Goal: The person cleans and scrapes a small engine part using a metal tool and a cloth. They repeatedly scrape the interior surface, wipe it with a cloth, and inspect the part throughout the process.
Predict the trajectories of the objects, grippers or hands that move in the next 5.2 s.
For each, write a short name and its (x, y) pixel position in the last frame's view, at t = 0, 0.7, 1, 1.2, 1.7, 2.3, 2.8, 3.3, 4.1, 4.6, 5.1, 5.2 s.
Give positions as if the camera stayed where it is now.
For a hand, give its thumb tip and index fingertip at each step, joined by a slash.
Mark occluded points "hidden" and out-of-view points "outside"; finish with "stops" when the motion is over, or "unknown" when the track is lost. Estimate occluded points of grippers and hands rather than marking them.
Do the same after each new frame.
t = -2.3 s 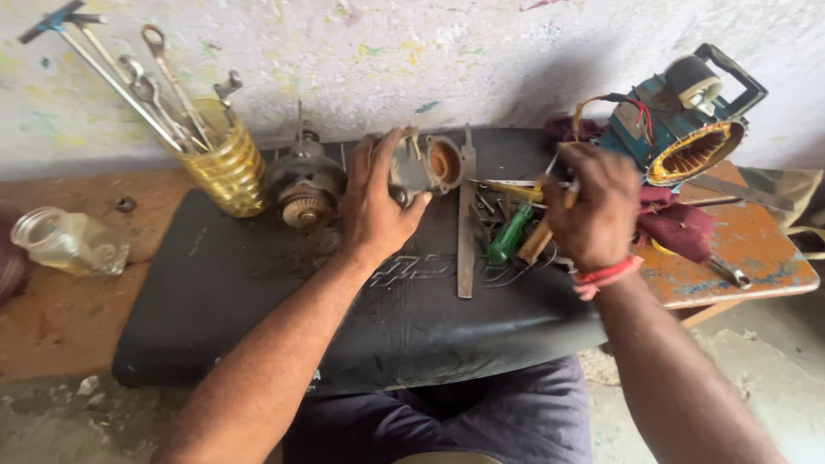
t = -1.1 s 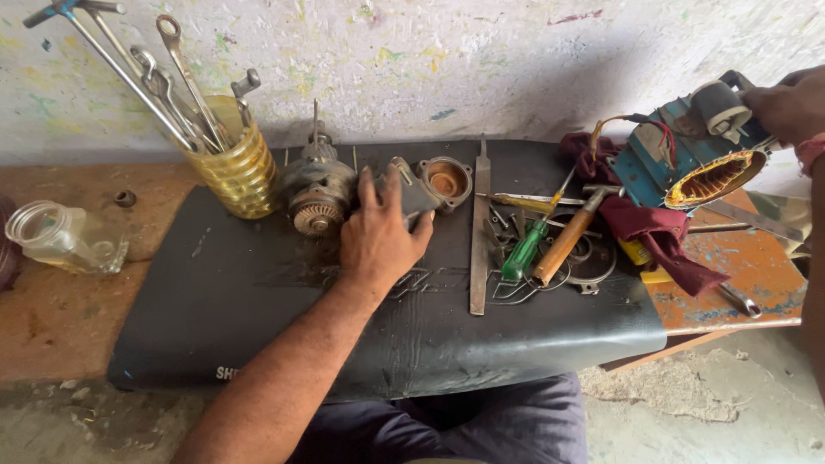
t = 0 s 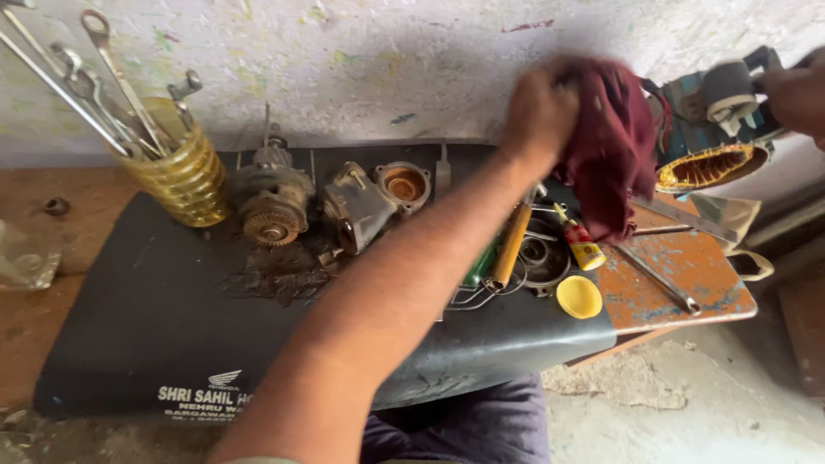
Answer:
grey metal engine housing with rusty bore: (374, 201) (374, 201) (374, 201) (374, 201) (374, 201) (374, 201) (374, 201) (374, 201) (355, 186) stops
maroon cloth: (608, 142) (486, 158) (500, 161) (501, 151) (510, 147) (588, 177) (522, 170) (526, 197) (480, 193) (465, 186) (487, 193) (478, 192)
blue electric motor body with handle: (709, 129) (662, 166) (642, 180) stops
left hand: (573, 79)/(592, 64) (468, 62)/(478, 59) (472, 56)/(480, 63) (484, 49)/(489, 60) (491, 57)/(502, 45) (500, 46)/(511, 32) (475, 95)/(478, 99) (584, 303)/(581, 242) (378, 237)/(356, 167) (374, 226)/(353, 171) stops
right hand: (738, 76)/(755, 109) (703, 116)/(724, 142) (604, 158)/(607, 165) (495, 212)/(516, 196) (602, 126)/(594, 139) (749, 111)/(733, 109) (676, 91)/(677, 94) (536, 140)/(534, 131) (415, 238)/(407, 229) (402, 232)/(399, 223) (424, 226)/(427, 223) (428, 229)/(425, 222)

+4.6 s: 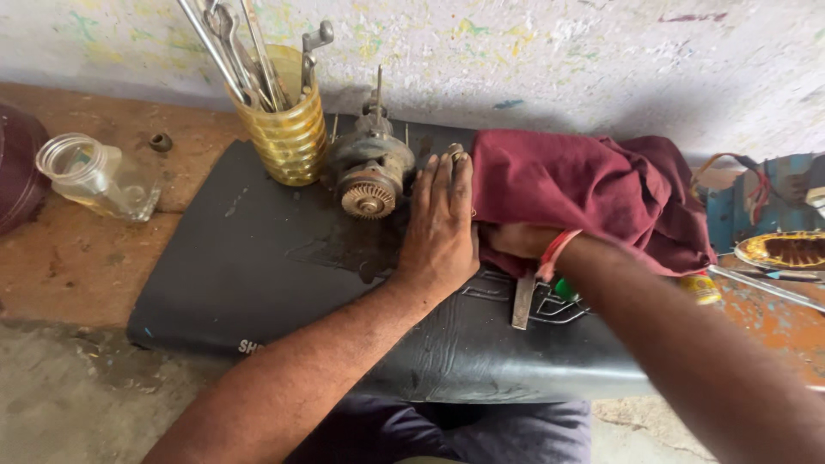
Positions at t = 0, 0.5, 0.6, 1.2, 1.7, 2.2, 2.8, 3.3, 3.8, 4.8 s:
grey metal engine housing with rusty bore: (458, 174) (458, 174) (459, 173) (467, 174) (463, 175) (464, 178) (485, 186) (467, 187) (468, 185) (489, 187)
maroon cloth: (590, 196) (594, 202) (593, 201) (602, 196) (606, 193) (616, 192) (644, 146) (608, 194) (602, 191) (735, 171)
right hand: (484, 228)/(480, 216) (498, 223)/(502, 220) (507, 228)/(504, 220) (491, 237)/(494, 236) (502, 213)/(493, 201) (497, 193)/(484, 184) (621, 131)/(613, 125) (516, 224)/(513, 201) (510, 221)/(513, 219) (619, 171)/(633, 162)

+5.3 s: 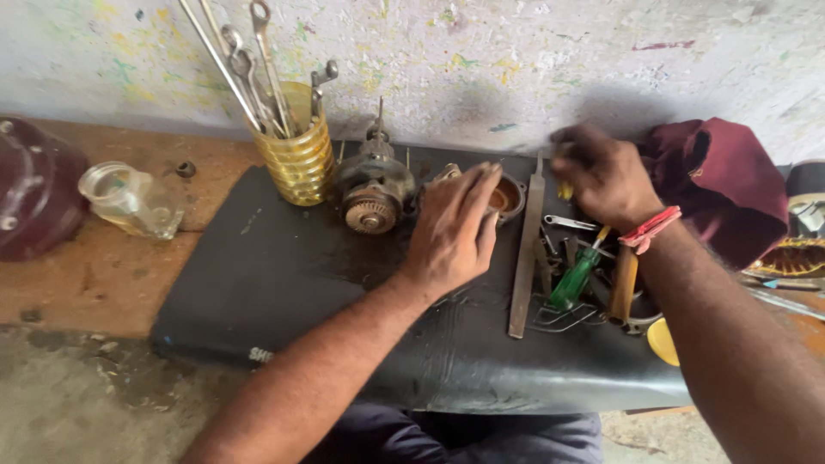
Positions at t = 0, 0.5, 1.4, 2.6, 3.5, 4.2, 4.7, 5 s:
yellow-handled scraping tool: (565, 184) (542, 146) hidden (544, 187) (540, 189) (542, 191) stops
left hand: (496, 212)/(496, 165) (521, 172)/(499, 173) (497, 234)/(486, 168) (483, 219)/(479, 178) stops
right hand: (555, 174)/(556, 159) (548, 163)/(547, 137) unknown

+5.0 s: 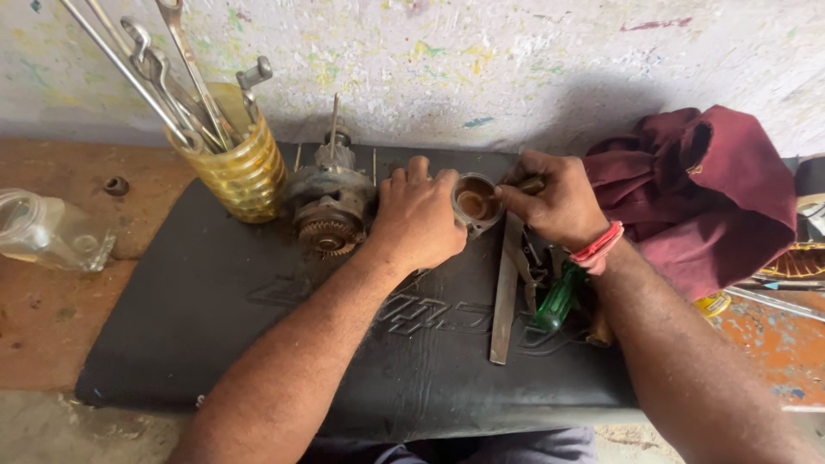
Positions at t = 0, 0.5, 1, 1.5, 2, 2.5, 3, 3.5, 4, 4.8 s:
grey metal engine housing with rusty bore: (465, 202) (463, 201) (466, 199) (464, 216) (483, 217) (482, 220) (523, 172) (470, 178) (443, 192) (448, 196)
yellow-handled scraping tool: (522, 188) (520, 190) (516, 193) (585, 151) (552, 172) (546, 176) (601, 156) (558, 159) (519, 183) (515, 210)
left hand: (454, 226)/(448, 174) (454, 223)/(449, 174) (454, 225)/(448, 172) (450, 200)/(449, 158) (481, 254)/(491, 190) (480, 249)/(462, 178) (487, 192)/(541, 207) (471, 196)/(460, 129) (448, 198)/(424, 145) (446, 204)/(421, 153)
right hand: (499, 193)/(510, 191) (496, 194)/(510, 197) (490, 193)/(503, 200) (555, 144)/(559, 150) (528, 174)/(526, 172) (524, 194)/(516, 185) (570, 155)/(562, 142) (534, 159)/(530, 154) (507, 200)/(505, 184) (504, 222)/(502, 212)

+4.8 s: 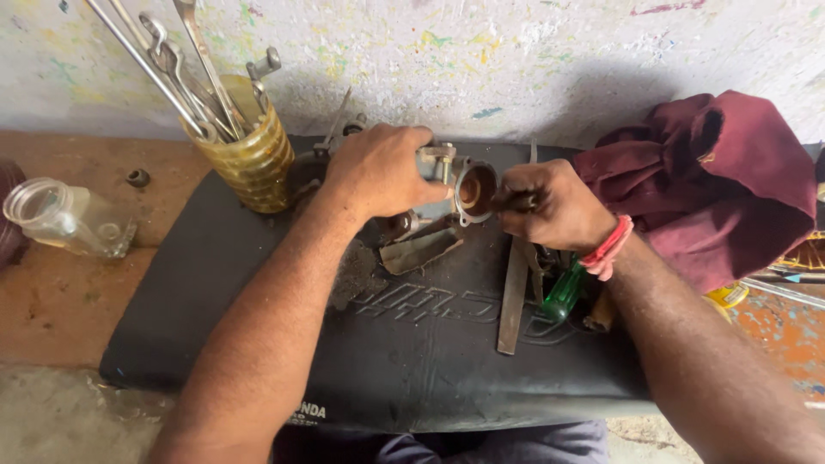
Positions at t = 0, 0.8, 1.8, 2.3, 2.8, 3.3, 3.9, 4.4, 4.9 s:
grey metal engine housing with rusty bore: (449, 188) (461, 199) (449, 198) (454, 207) (458, 211) (459, 208) (452, 206) stops
yellow-handled scraping tool: (516, 202) (512, 201) (512, 198) (516, 202) (524, 198) (514, 207) (507, 209) (511, 212) (507, 222)
left hand: (446, 196)/(422, 147) (461, 228)/(452, 165) (449, 210)/(419, 178) (441, 236)/(416, 186) (438, 242)/(419, 188) (438, 242)/(417, 187) (444, 235)/(414, 186) (441, 234)/(414, 197) (444, 235)/(416, 197)
right hand: (505, 214)/(503, 204) (502, 217)/(499, 208) (502, 207)/(504, 196) (500, 219)/(501, 211) (511, 212)/(510, 203) (504, 217)/(503, 205) (487, 221)/(483, 209) (497, 229)/(483, 213) (495, 232)/(488, 221)

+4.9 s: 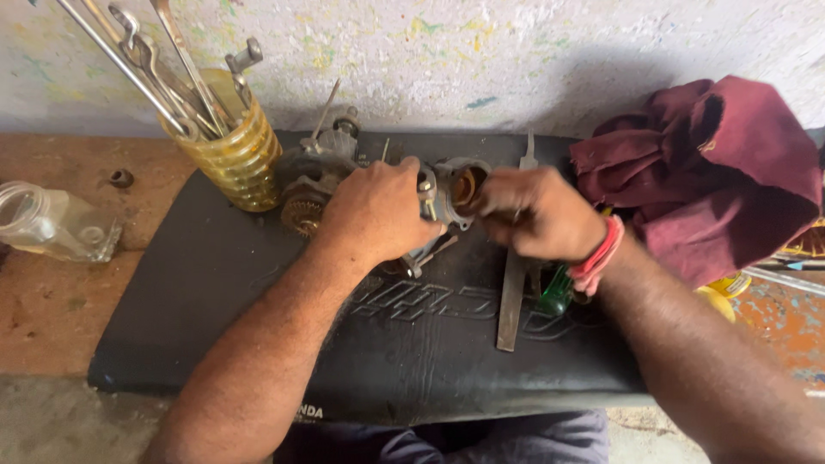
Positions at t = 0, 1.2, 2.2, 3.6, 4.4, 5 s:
grey metal engine housing with rusty bore: (442, 196) (444, 204) (449, 201) (446, 201) (459, 205) (447, 207)
yellow-handled scraping tool: (503, 213) (525, 192) (617, 220) hidden hidden hidden
flat metal file: (513, 273) (513, 273) (508, 252) (701, 235) (688, 219) (655, 212)
left hand: (438, 228)/(408, 189) (437, 234)/(414, 177) (427, 226)/(415, 170) (431, 227)/(416, 176) (432, 232)/(423, 176) (436, 236)/(423, 175)
right hand: (490, 224)/(483, 212) (509, 191)/(519, 185) (515, 330)/(499, 308) (519, 229)/(486, 190) (507, 222)/(490, 206) (497, 211)/(502, 210)

